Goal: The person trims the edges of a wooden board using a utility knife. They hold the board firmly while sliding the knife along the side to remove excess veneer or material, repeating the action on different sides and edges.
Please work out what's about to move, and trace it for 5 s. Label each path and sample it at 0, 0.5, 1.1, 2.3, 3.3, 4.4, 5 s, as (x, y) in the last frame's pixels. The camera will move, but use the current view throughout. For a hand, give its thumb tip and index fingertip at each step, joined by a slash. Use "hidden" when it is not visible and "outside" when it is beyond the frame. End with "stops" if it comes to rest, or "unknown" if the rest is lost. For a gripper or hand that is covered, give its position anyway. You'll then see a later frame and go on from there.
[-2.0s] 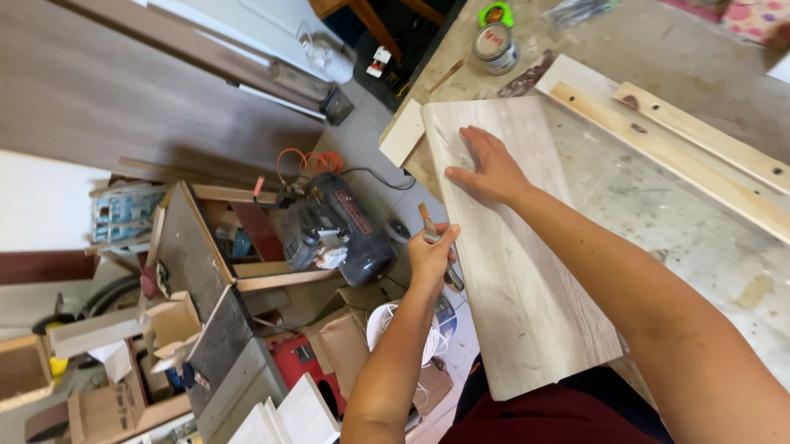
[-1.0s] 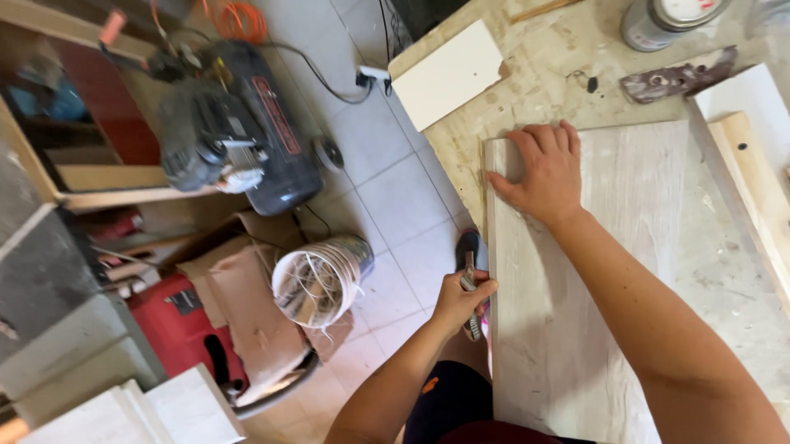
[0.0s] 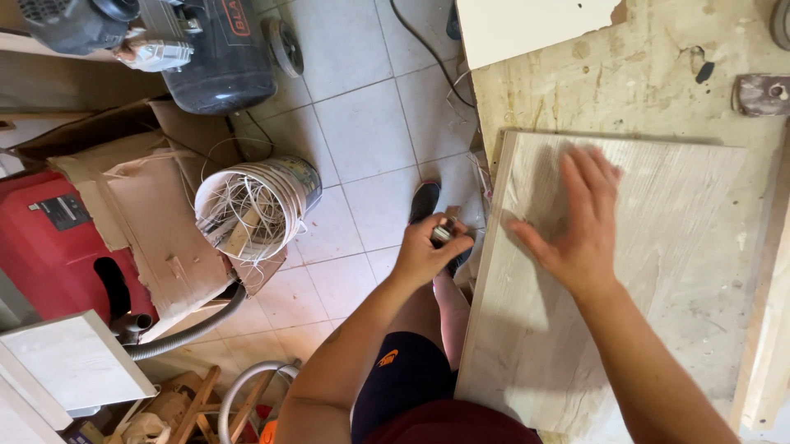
pale wood-grain board: (605, 290) (596, 329) outside outside outside outside outside
metal utility knife: (444, 233) (455, 281) (659, 378) (515, 428) (487, 328) (515, 302) (512, 297)
left hand: (474, 243)/(462, 232) (487, 276)/(479, 269) (731, 393)/(688, 364) outside/(567, 427) (524, 324)/(495, 328) (532, 303)/(502, 307) (536, 301)/(505, 302)
right hand: (511, 222)/(568, 161) (465, 410)/(501, 356) outside outside (596, 339)/(582, 313) (578, 331)/(556, 315) (570, 330)/(558, 316)

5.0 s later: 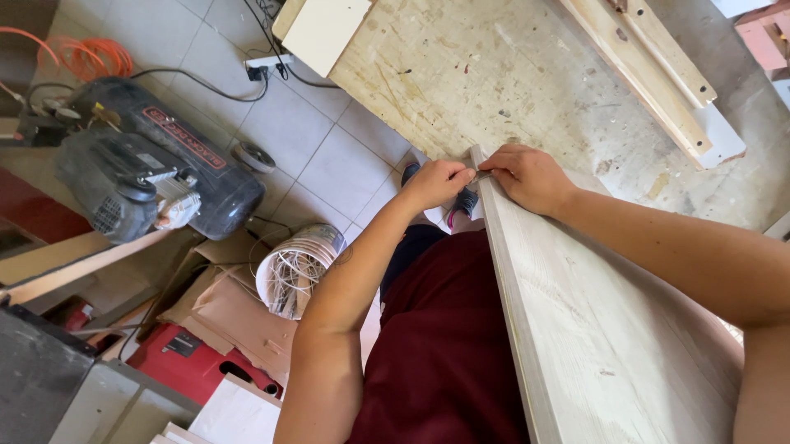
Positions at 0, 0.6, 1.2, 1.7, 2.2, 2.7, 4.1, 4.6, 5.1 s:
pale wood-grain board: (599, 321) (604, 319) (598, 322) (597, 320) (591, 323) (591, 322) (598, 318) (595, 302) (598, 296)
left hand: (472, 173)/(460, 190) (474, 175)/(462, 194) (474, 177)/(460, 199) (474, 177)/(461, 197) (472, 178)/(461, 198) (472, 176)/(463, 200) (474, 180)/(468, 208) (458, 169)/(458, 198) (463, 167)/(463, 180)
right hand: (496, 172)/(485, 170) (500, 170)/(488, 172) (500, 172)/(486, 176) (501, 173)/(484, 174) (498, 173)/(483, 176) (497, 172)/(483, 177) (504, 179)/(488, 185) (528, 168)/(504, 168) (534, 163)/(515, 166)

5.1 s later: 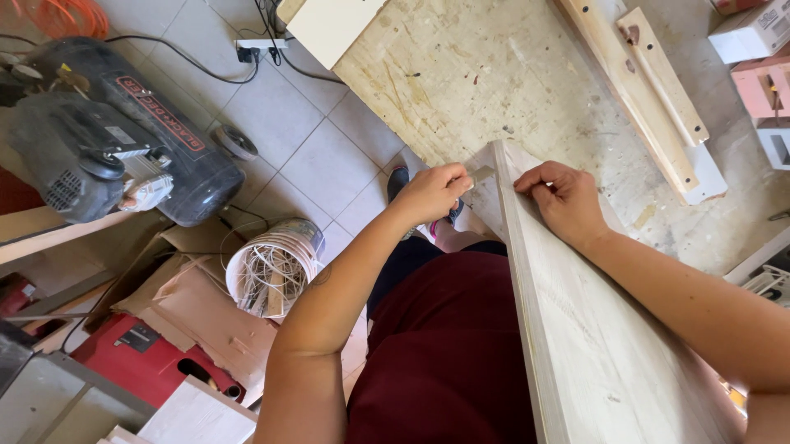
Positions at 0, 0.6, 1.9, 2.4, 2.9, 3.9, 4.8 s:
metal utility knife: (462, 190) (487, 185) (492, 191) (493, 192) (495, 198) (497, 212) (499, 224)
left hand: (467, 183)/(466, 196) (486, 176)/(480, 196) (491, 185)/(483, 205) (492, 187)/(483, 209) (494, 192)/(484, 213) (496, 203)/(485, 225) (497, 212)/(482, 239)
right hand: (539, 186)/(519, 188) (536, 183)/(512, 172) (536, 188)/(508, 183) (536, 188)/(509, 185) (537, 191)/(511, 193) (537, 198)/(511, 205) (533, 205)/(514, 220)

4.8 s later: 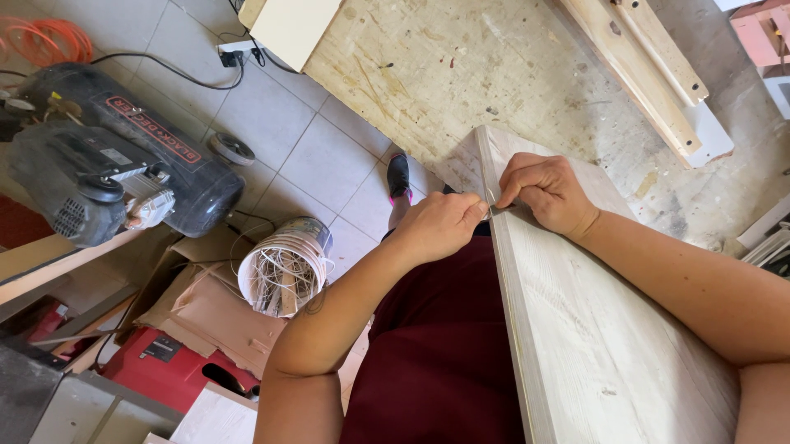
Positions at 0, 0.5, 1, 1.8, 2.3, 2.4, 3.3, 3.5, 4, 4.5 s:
pale wood-grain board: (599, 314) (600, 314) (600, 315) (598, 323) (600, 326) (600, 326) (612, 345) (615, 349) (602, 330) (588, 323)
metal utility knife: (483, 215) (486, 221) (487, 228) (488, 244) (491, 253) (490, 255) (497, 287) (498, 294) (506, 352) (436, 263)
left hand: (479, 203)/(467, 231) (482, 210)/(469, 237) (485, 220)/(471, 245) (485, 234)/(471, 259) (488, 244)/(470, 271) (487, 246)/(470, 274) (492, 273)/(472, 303) (495, 282)/(475, 312) (506, 331)/(484, 353) (486, 283)/(450, 265)
right hand: (519, 189)/(500, 207) (514, 193)/(502, 215) (509, 199)/(501, 222) (504, 210)/(507, 238) (501, 220)/(510, 250) (499, 222)/(510, 252) (500, 247)/(518, 282) (498, 255)/(521, 289) (484, 226)/(477, 252) (516, 154)/(501, 164)

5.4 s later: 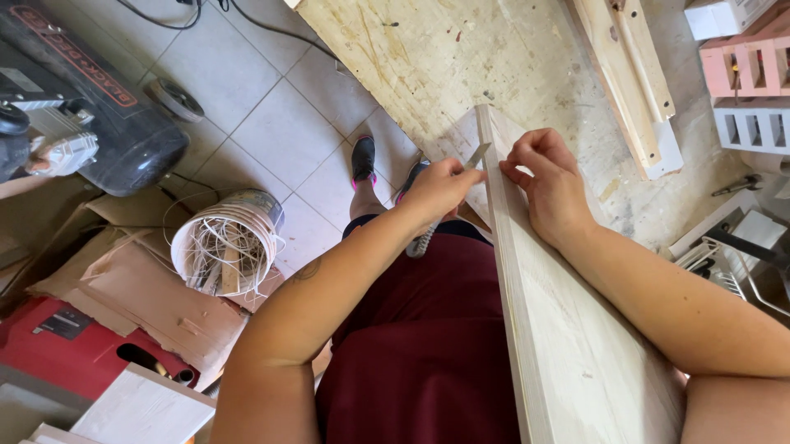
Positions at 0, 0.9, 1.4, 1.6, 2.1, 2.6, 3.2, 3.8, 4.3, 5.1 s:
pale wood-grain board: (568, 302) (639, 380) (660, 385) (649, 374) (624, 365) (630, 369) (637, 370) (639, 378) (632, 358) (624, 290)
metal utility knife: (447, 201) (492, 287) (518, 315) (515, 309) (518, 299) (524, 304) (528, 321) (535, 336) (499, 352) (628, 436)
left hand: (487, 176)/(471, 189) (497, 281)/(467, 304) (522, 310)/(493, 327) (523, 305)/(494, 321) (525, 293)/(499, 307) (526, 301)/(503, 316) (531, 313)/(505, 336) (536, 324)/(511, 354) (544, 365)/(499, 362) outside
right hand: (519, 148)/(517, 147) (565, 343)/(545, 333) (594, 312)/(561, 289) (573, 291)/(536, 276) (566, 289)/(533, 284) (565, 300)/(535, 293) (564, 315)/(542, 308) (573, 334)/(549, 327) (527, 301)/(518, 301) (557, 266)/(600, 268)

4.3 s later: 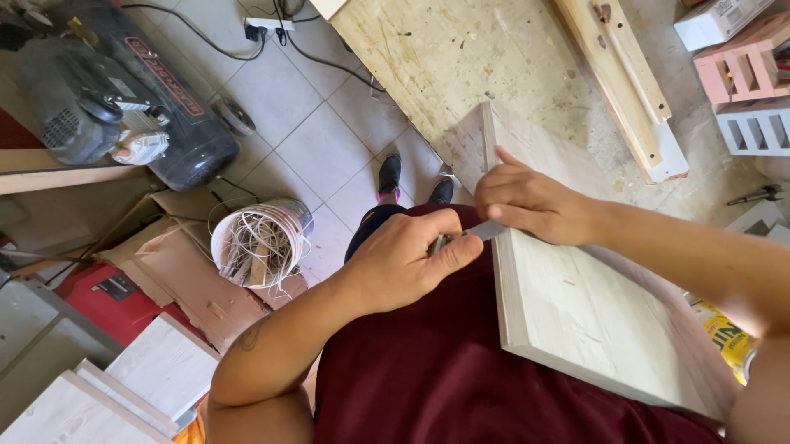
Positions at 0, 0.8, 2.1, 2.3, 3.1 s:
pale wood-grain board: (578, 271) (533, 160) (569, 153) (560, 129) (513, 60)
metal utility knife: (449, 242) (518, 252) (476, 97) (461, 88) outside
left hand: (480, 242)/(454, 260) (577, 294)/(520, 280) (492, 98)/(499, 39) (492, 88)/(480, 38) outside
right hand: (484, 216)/(484, 229) (473, 130)/(523, 155) (564, 221)/(562, 212) (535, 133)/(542, 87) (440, 17)/outside

